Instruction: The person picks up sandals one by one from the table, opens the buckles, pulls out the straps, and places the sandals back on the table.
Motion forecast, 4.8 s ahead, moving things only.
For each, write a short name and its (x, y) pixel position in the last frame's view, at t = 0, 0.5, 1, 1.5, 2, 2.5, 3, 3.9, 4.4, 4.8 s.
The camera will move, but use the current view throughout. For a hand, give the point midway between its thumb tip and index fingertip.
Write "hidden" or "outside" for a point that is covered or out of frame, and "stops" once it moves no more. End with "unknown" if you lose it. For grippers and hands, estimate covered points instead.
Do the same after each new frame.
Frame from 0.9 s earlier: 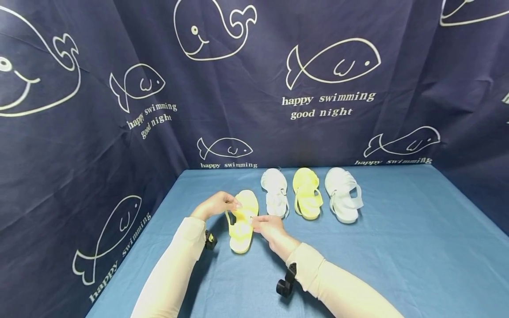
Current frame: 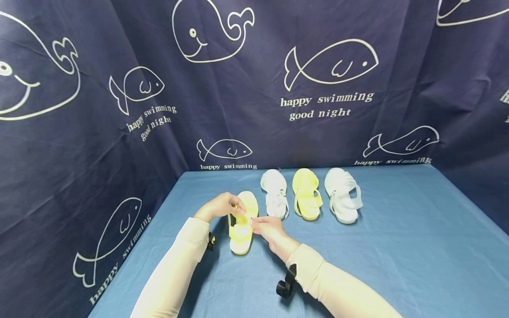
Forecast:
left hand: (249, 213) (246, 209) (238, 191) (243, 192) (246, 195) (241, 199) (237, 207) (241, 225) (241, 226) (242, 221)
right hand: (256, 223) (255, 223) (255, 223) (253, 222) (252, 222) (253, 223) (255, 224) (252, 234) (252, 230) (254, 224)

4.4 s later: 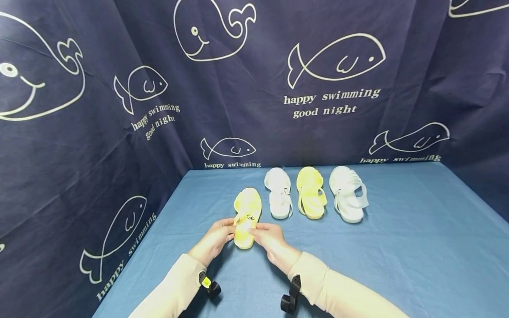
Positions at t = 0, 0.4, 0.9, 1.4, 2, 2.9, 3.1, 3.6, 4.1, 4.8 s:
yellow sandal: (247, 217) (247, 214) (249, 208) (249, 204) (249, 201) (249, 195) stops
left hand: (245, 225) (245, 219) (247, 214) (247, 210) (248, 205) (247, 199) (248, 198) (246, 197) (247, 187) (256, 181)
right hand: (255, 229) (257, 223) (259, 219) (258, 215) (258, 210) (260, 205) (259, 203) (258, 202) (264, 193) (267, 182)

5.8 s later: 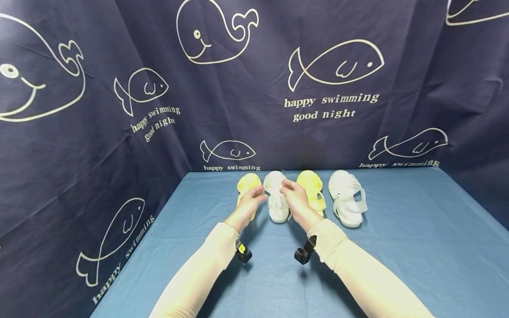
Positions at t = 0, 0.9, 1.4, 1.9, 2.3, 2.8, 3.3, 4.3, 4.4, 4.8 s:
white sandal: (277, 196) (278, 196) (277, 196) (277, 196) (277, 198) (278, 203) (278, 207) (277, 218) (277, 219) (277, 222)
left hand: (269, 191) (275, 203) (276, 205) (276, 207) (276, 209) (276, 213) (275, 218) (275, 230) (275, 231) (273, 235)
right hand: (287, 185) (290, 196) (290, 201) (289, 203) (289, 206) (290, 211) (290, 216) (291, 229) (291, 230) (291, 234)

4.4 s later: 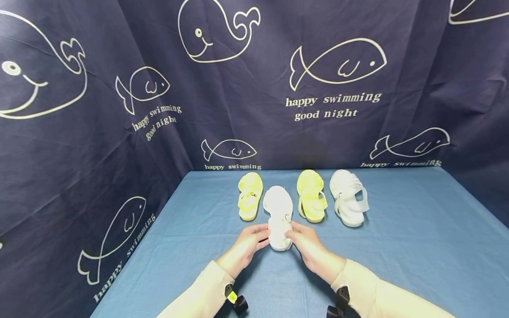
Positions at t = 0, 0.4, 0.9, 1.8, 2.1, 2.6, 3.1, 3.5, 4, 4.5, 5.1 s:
left hand: (276, 230) (275, 235) (275, 239) (286, 221) (290, 221) (292, 223) (295, 224) stops
right hand: (292, 229) (293, 233) (292, 237) (294, 237) stops

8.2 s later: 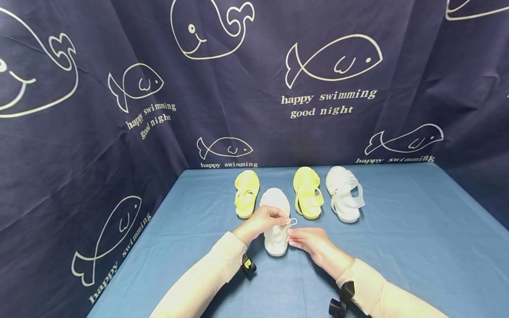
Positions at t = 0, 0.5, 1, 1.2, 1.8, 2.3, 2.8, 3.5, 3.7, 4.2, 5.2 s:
right hand: (293, 234) (295, 234) (293, 234) (294, 234) (294, 234) (293, 233) (298, 229) (299, 222) (299, 221) (298, 230) (298, 224)

